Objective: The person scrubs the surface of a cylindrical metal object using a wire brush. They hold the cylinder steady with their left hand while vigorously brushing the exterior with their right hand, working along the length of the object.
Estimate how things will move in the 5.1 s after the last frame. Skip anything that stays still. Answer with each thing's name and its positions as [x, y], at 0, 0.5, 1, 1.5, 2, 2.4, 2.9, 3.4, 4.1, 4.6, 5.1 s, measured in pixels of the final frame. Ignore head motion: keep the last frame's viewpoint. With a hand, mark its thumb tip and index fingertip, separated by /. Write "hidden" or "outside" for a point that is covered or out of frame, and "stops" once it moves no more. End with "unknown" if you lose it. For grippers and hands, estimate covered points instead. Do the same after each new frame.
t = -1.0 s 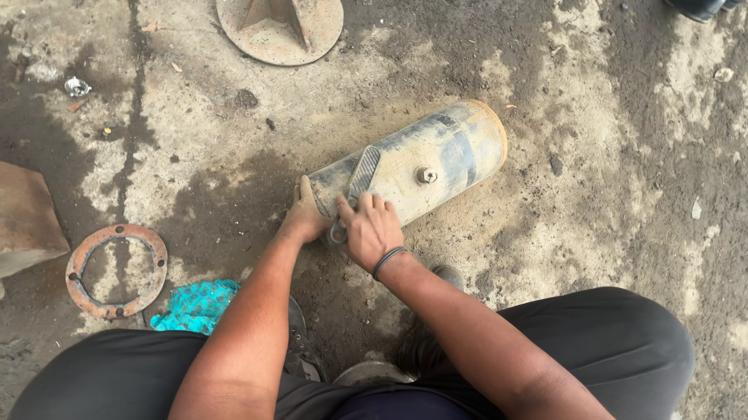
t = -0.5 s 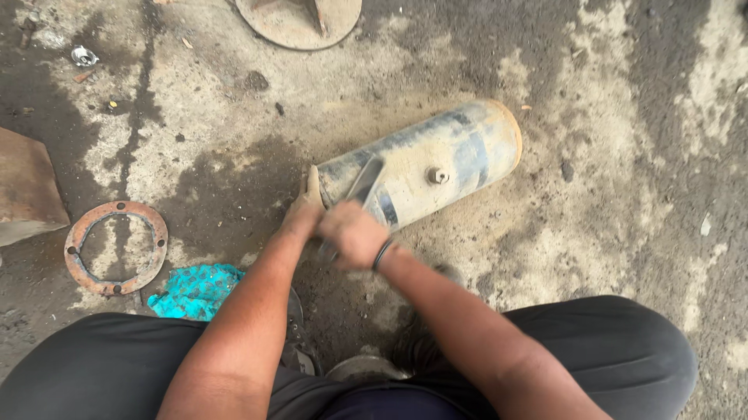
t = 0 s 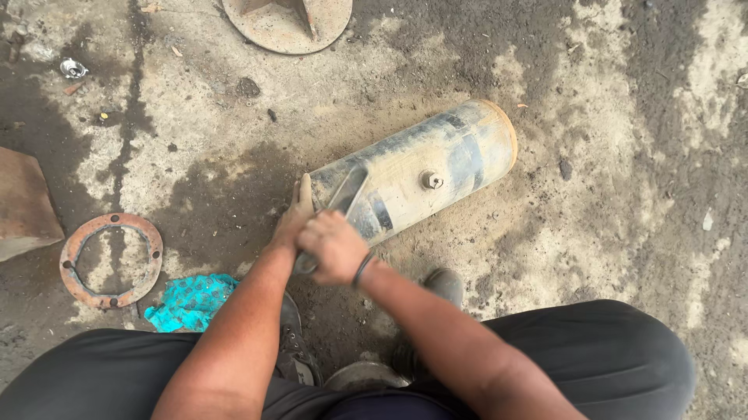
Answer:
grey wire brush: [335, 215] [337, 211] [335, 211] [335, 217] [331, 225] [413, 157] [359, 192] [346, 212] [406, 159] [402, 163] [395, 161]
left hand: [325, 213]/[300, 167] [330, 212]/[299, 163] [326, 214]/[293, 161] [332, 220]/[294, 167] [333, 216]/[295, 167] [343, 221]/[294, 166] [318, 188]/[298, 167] stops
right hand: [307, 255]/[302, 245] [319, 252]/[314, 240] [311, 252]/[308, 238] [317, 258]/[312, 245] [309, 266]/[310, 251] [378, 190]/[383, 169] [335, 246]/[338, 236] [325, 254]/[324, 243] [373, 189]/[374, 183] [369, 192]/[373, 181] [359, 200]/[360, 186]

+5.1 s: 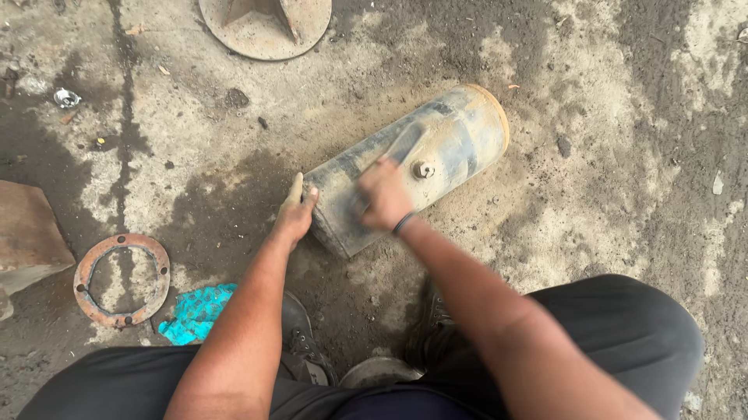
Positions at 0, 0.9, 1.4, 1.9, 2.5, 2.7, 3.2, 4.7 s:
grey wire brush: [390, 165] [324, 188] [328, 184] [331, 179] [344, 185] [341, 181] [338, 183] [343, 177]
left hand: [315, 192]/[297, 176] [307, 148]/[291, 133] [326, 139]/[305, 129] [331, 152]/[303, 135] [317, 201]/[284, 147] [321, 207]/[285, 147] [320, 200]/[285, 146] [322, 199]/[286, 144]
right hand: [358, 206]/[358, 192] [314, 253]/[312, 243] unknown

